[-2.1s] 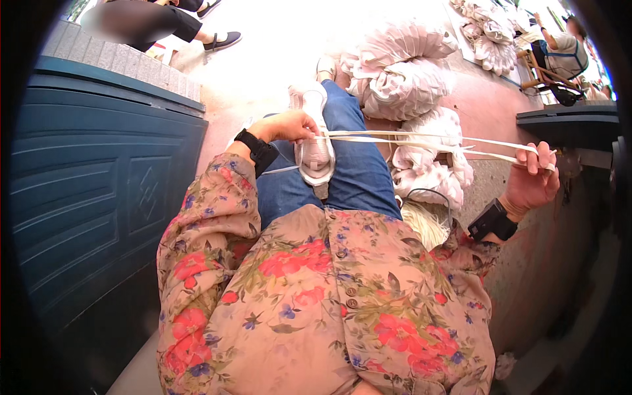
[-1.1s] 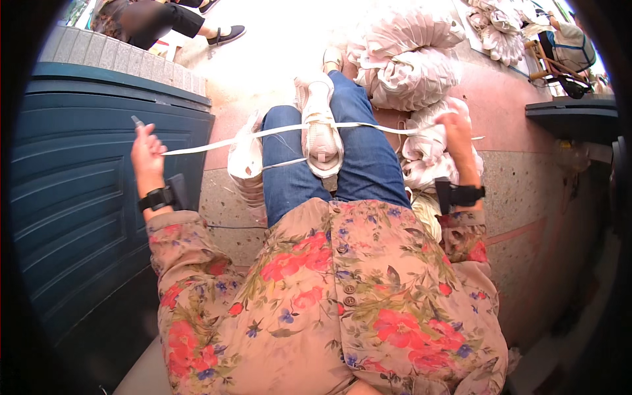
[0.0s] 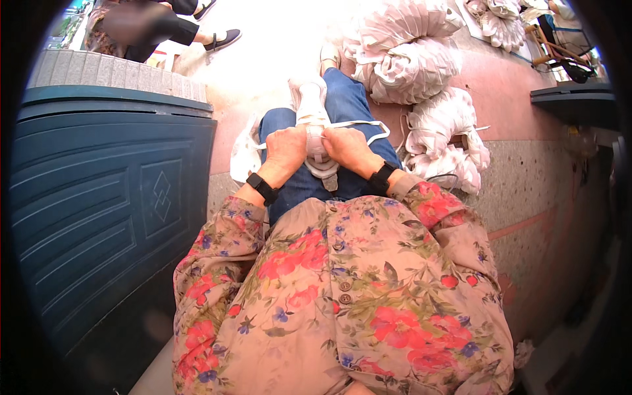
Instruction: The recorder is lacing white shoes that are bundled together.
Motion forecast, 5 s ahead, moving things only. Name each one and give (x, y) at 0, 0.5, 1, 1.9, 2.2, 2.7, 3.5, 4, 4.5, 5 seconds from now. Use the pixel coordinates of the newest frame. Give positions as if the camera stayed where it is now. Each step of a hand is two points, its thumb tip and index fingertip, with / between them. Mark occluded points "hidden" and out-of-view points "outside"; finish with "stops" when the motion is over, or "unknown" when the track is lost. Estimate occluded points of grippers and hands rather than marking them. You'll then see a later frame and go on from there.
white shoelace: (331, 125) (331, 121) (330, 121) (319, 123) (319, 124) (323, 125) (318, 136) (317, 137) (320, 122) (318, 121)
left hand: (301, 138)/(297, 137) (312, 134)/(306, 133) (313, 133)/(307, 133) (317, 130)/(317, 132) (312, 133)/(308, 131) (315, 134)/(312, 129) (315, 148)/(311, 146) (318, 149)/(315, 146) (315, 147)/(319, 139) (306, 128)/(304, 125)
right hand: (326, 140)/(329, 140) (330, 134)/(333, 135) (331, 134)/(330, 130) (328, 128)/(327, 122) (326, 132)/(330, 128) (331, 135)/(336, 135) (327, 134)/(326, 130) (326, 133)/(327, 132) (321, 132)/(317, 126) (316, 129)/(315, 123)

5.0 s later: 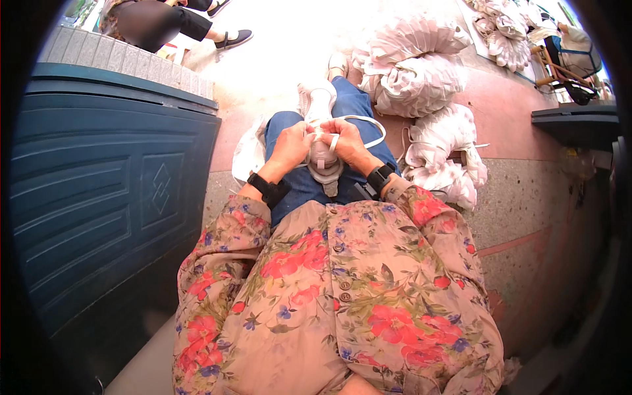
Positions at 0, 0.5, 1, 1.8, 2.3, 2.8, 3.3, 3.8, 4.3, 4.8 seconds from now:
white shoelace: (324, 127) (320, 136) (322, 137) (323, 135) (321, 134) (323, 134) (330, 132) (347, 116) (350, 116) (330, 131)
left hand: (312, 133)/(309, 130) (164, 143)/(169, 139) (248, 131)/(244, 122) (304, 143)/(303, 142) (301, 139)/(299, 141) (310, 140)/(303, 142) (312, 130)/(311, 120) (341, 118)/(338, 101) (344, 110)/(334, 95) (290, 126)/(295, 105)
right hand: (321, 135)/(321, 129) (460, 132)/(456, 134) (401, 132)/(400, 128) (348, 138)/(345, 139) (347, 141)/(343, 138) (343, 140)/(345, 140) (346, 142)/(347, 138) (339, 146)/(339, 142) (372, 81)/(371, 79) (392, 71)/(381, 84)

